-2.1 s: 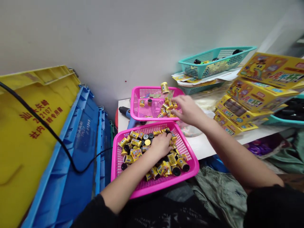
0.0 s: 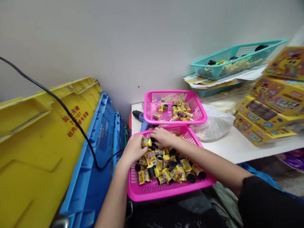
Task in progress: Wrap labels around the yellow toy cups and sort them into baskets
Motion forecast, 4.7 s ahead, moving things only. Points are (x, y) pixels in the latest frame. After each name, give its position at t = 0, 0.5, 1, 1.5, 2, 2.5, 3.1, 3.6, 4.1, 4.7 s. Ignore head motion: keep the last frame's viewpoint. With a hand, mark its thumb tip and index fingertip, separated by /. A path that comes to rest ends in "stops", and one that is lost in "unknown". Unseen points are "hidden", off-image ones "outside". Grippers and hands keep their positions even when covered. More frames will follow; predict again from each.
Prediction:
left hand: (147, 148)/(147, 143) (146, 130)/(146, 126) (134, 143)/(136, 140) (150, 141)/(148, 142) (203, 110)/(224, 59) (155, 137)/(155, 135) (147, 161)/(152, 154) (141, 142)/(145, 145) (146, 161)/(144, 158) (151, 121)/(148, 114)
right hand: (156, 143)/(151, 140) (167, 128)/(163, 124) (144, 143)/(142, 139) (165, 145)/(162, 142) (160, 154)/(158, 148) (171, 138)/(169, 135) (168, 124)/(167, 118) (170, 151)/(167, 146) (178, 152)/(170, 151) (173, 120)/(171, 114)

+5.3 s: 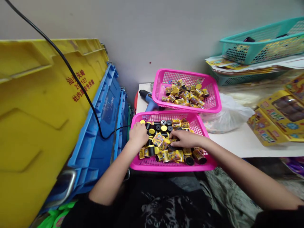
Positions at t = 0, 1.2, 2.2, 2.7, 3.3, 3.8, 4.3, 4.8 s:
left hand: (144, 133)/(145, 127) (142, 147)/(145, 143) (169, 147)/(171, 145) (187, 154)/(183, 152) (180, 97)/(177, 89) (169, 142)/(173, 143) (179, 114)/(181, 110) (176, 156)/(183, 155)
right hand: (172, 144)/(171, 139) (170, 157)/(169, 149) (186, 117)/(185, 111) (189, 141)/(187, 136) (184, 143)/(182, 139) (194, 117)/(197, 117) (200, 111)/(201, 105) (182, 139)/(182, 133)

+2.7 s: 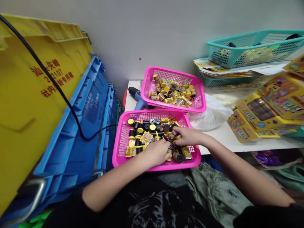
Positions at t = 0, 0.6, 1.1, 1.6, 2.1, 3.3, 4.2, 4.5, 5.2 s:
left hand: (173, 153)/(170, 151) (167, 96)/(164, 87) (157, 141)/(161, 142) (166, 114)/(168, 109) (163, 155)/(170, 154) (165, 124)/(164, 121) (166, 130)/(169, 127) (158, 156)/(162, 155) unknown
right hand: (175, 140)/(174, 135) (172, 142)/(170, 138) (181, 116)/(183, 116) (186, 110)/(187, 105) (170, 138)/(170, 132) (176, 135)/(172, 132) (175, 127)/(174, 125) (182, 104)/(183, 103) (175, 127)/(174, 125)

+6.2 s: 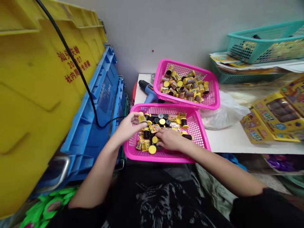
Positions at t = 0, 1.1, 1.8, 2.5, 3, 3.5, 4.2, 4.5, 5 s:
left hand: (147, 125)/(145, 118) (144, 141)/(147, 136) (155, 130)/(158, 123) (154, 136)/(158, 137) (163, 133)/(164, 125) (155, 132)/(153, 129) (165, 132)/(168, 131) (172, 131)/(167, 125) (169, 132)/(166, 125)
right hand: (159, 143)/(158, 138) (193, 105)/(188, 100) (175, 135)/(172, 136) (172, 106)/(167, 103) (165, 140)/(164, 129) (175, 133)/(171, 128) (170, 129)/(167, 130) (175, 127)/(171, 129) (175, 133)/(173, 133)

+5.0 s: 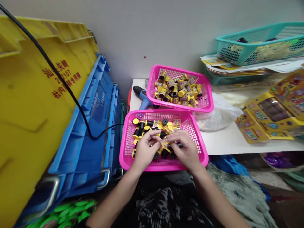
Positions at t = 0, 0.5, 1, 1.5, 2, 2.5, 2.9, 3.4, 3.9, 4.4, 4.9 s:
black toy cup with yellow lid: hidden hidden hidden hidden hidden (158, 124) (179, 133) (186, 136) (182, 138) (168, 143) (170, 137)
yellow printed label sleeve: (164, 144) (164, 140) (157, 146) (155, 145) (142, 136) (141, 138) (147, 139) (153, 140) (157, 144) (157, 143) (160, 143)
left hand: (163, 140)/(160, 133) (162, 141)/(157, 132) (159, 142)/(154, 133) (154, 143)/(153, 137) (139, 135)/(140, 133) (139, 137)/(141, 135) (144, 139)/(145, 137) (151, 140)/(151, 138) (155, 142)/(156, 138) (157, 145)/(159, 129) (156, 145)/(155, 127)
right hand: (169, 141)/(167, 141) (170, 140)/(168, 132) (158, 144)/(161, 144) (157, 134)/(156, 131) (147, 125)/(142, 122) (160, 120)/(155, 117) (178, 126)/(175, 114) (185, 129)/(183, 121) (186, 136)/(182, 126) (161, 144)/(161, 139) (165, 136)/(160, 133)

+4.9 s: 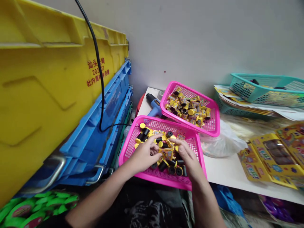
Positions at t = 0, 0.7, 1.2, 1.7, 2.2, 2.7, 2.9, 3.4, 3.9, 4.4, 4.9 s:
black toy cup with yellow lid: (178, 150) (176, 153) (173, 150) (169, 154) (168, 160) (170, 156) (173, 139) hidden hidden hidden hidden
yellow printed label sleeve: (166, 153) (161, 146) (160, 150) (164, 153) (167, 159) (166, 154) (169, 139) hidden hidden hidden hidden
black toy cup with yellow lid: hidden hidden hidden hidden hidden hidden hidden (175, 130) (194, 142) (197, 149) (195, 147)
yellow printed label sleeve: hidden hidden hidden hidden hidden hidden hidden hidden hidden (176, 135) (171, 146)
left hand: (162, 154)/(163, 136) (158, 143)/(159, 143) (159, 144)/(162, 143) (170, 159)/(168, 149) (176, 167)/(176, 157) (166, 153)/(168, 144) (157, 144)/(154, 134) (153, 145)/(155, 146) (175, 144)/(171, 144) (175, 137)/(172, 139) (170, 147)/(165, 152)
right hand: (173, 148)/(168, 144) (178, 149)/(174, 141) (175, 152)/(176, 146) (178, 150)/(168, 143) (175, 157)/(167, 151) (167, 163)/(168, 148) (170, 144)/(170, 134) (169, 131)/(173, 131) (194, 142)/(193, 140) (195, 153)/(195, 144) (201, 149)/(198, 143)

